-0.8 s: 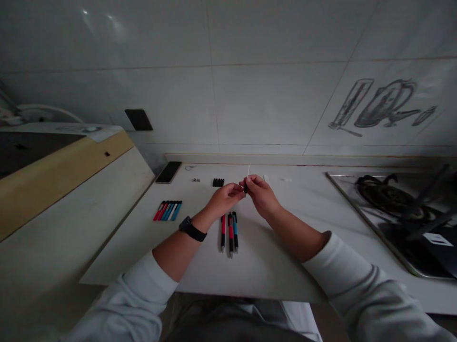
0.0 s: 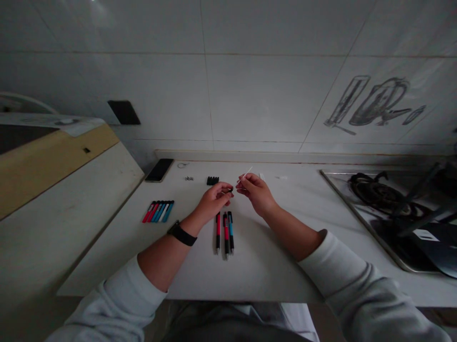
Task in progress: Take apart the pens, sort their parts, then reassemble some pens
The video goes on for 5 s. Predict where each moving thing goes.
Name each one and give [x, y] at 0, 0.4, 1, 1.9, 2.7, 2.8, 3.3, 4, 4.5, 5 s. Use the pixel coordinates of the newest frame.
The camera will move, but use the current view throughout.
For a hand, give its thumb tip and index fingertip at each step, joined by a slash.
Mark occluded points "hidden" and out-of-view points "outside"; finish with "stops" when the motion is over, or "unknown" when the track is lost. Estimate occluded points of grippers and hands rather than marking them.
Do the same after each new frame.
white pen refill: [244, 177] [250, 171] [266, 180] stops
black pen grip section: [228, 191] hidden hidden hidden hidden hidden [221, 194] [214, 189] [221, 187] [220, 184]
small pen spring: hidden hidden hidden hidden hidden hidden [230, 191] [251, 172] [246, 181] [244, 181]
left hand: [233, 195]/[232, 190] [233, 194]/[230, 195] [233, 194]/[232, 196] [234, 195]/[232, 197] [234, 195]/[232, 197] [233, 195]/[232, 196] [229, 194]/[230, 194] [226, 187]/[224, 190] [224, 185]/[223, 188] [221, 182]/[223, 185]
right hand: [241, 177]/[242, 180] [251, 167]/[251, 172] [269, 177]/[267, 178] [269, 182]/[268, 179] [269, 180]/[267, 181] [265, 178]/[263, 179] [230, 193]/[233, 195] [255, 169]/[254, 170] [250, 179]/[248, 179] [248, 181]/[248, 180]

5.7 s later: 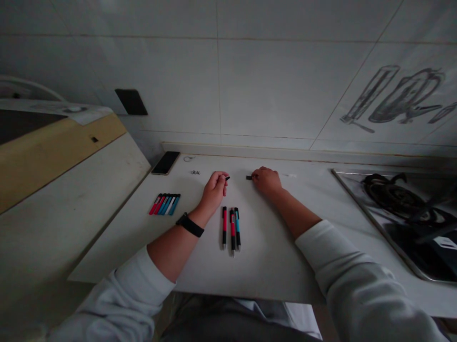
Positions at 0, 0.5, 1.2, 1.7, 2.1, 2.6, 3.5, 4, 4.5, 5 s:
black pen grip section: [226, 179] [232, 181] [239, 183] [238, 186] [239, 184] [239, 186] [235, 191] stops
silver pen tip: hidden hidden [233, 183] [233, 185] [233, 184] [233, 186] hidden hidden hidden [195, 172]
right hand: [254, 177]/[253, 177] [255, 175]/[251, 173] [245, 183]/[245, 193] [243, 184]/[243, 196] [244, 183]/[241, 191] [241, 186]/[240, 189] [237, 193]/[235, 191] stops

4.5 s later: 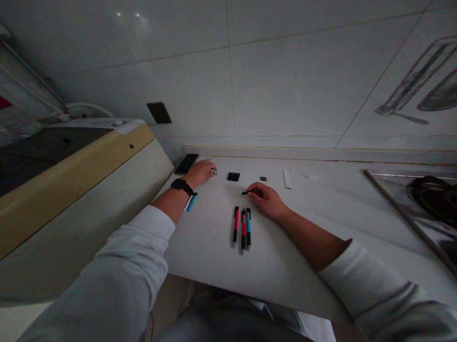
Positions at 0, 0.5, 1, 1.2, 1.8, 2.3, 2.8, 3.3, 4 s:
black pen grip section: [248, 192] [247, 193] [247, 193] [247, 193] [250, 190] [252, 183] [242, 173] [240, 176] [240, 176]
right hand: [249, 194]/[248, 193] [249, 195]/[248, 194] [249, 195]/[248, 194] [249, 195]/[248, 194] [250, 193]/[249, 190] [251, 189]/[253, 189] [252, 185]/[251, 188] [252, 188]/[251, 188] [252, 190]/[249, 188]

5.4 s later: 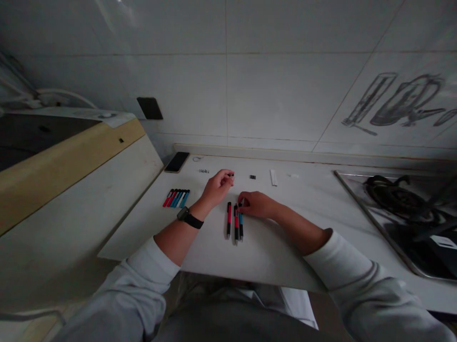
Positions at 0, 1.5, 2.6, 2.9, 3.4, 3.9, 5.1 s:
light blue pen barrel: [241, 215] [238, 189] [234, 182] [234, 185] stops
black pen grip section: [241, 231] hidden [251, 187] [247, 188] [247, 187] [247, 188] [249, 190]
left hand: [232, 178]/[233, 174] [237, 192]/[238, 187] [231, 184]/[231, 177] [231, 187]/[233, 185] [231, 186]/[233, 184] [232, 187]/[234, 185] [233, 189]/[235, 187]
right hand: [239, 209]/[239, 204] [243, 195]/[239, 190] [244, 188]/[242, 187] [246, 187]/[243, 190] [245, 188]/[244, 188] [245, 190]/[244, 190] [244, 192]/[242, 189]

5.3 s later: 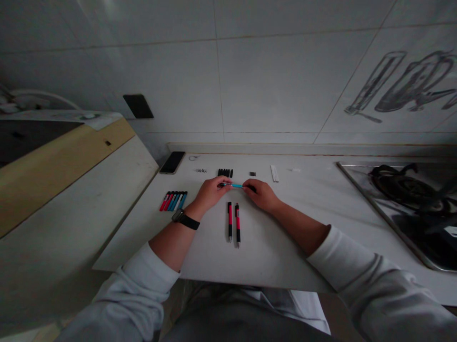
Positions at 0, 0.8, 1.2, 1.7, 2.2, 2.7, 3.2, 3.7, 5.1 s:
light blue pen barrel: [233, 185] [226, 188] [207, 179] [191, 197] [185, 202] stops
black pen grip section: [250, 188] [251, 188] [251, 188] [251, 187] [251, 187] [252, 180] [242, 183] [231, 176] [231, 178]
white pen refill: hidden [239, 184] [240, 184] [239, 184] [239, 184] [245, 175] [244, 173] [233, 166] [233, 168]
left hand: [231, 187]/[232, 184] [229, 188]/[227, 187] [210, 175]/[209, 177] [196, 191]/[194, 189] [191, 193]/[191, 192] [204, 180]/[203, 177] [246, 190]/[243, 188] [237, 183]/[234, 182] [236, 185]/[234, 183]
right hand: [245, 188]/[242, 189] [246, 189]/[245, 189] [246, 189]/[245, 189] [246, 189]/[246, 189] [246, 190]/[246, 190] [248, 179]/[249, 181] [242, 180]/[243, 180] [252, 187]/[247, 186] [275, 177]/[268, 176]

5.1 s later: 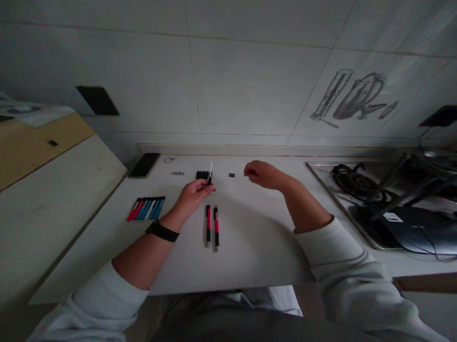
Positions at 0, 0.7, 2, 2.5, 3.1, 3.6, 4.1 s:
black pen grip section: [209, 181] [211, 182] [214, 185] [206, 187] stops
white pen refill: [211, 170] [213, 171] [225, 179] [228, 178] [235, 167] [257, 165] [256, 174]
right hand: [252, 178]/[246, 178] [281, 171]/[280, 172] [221, 181]/[219, 182] [226, 177]/[225, 179] [235, 165]/[235, 168] [258, 166]/[256, 164] [258, 172]/[256, 170]

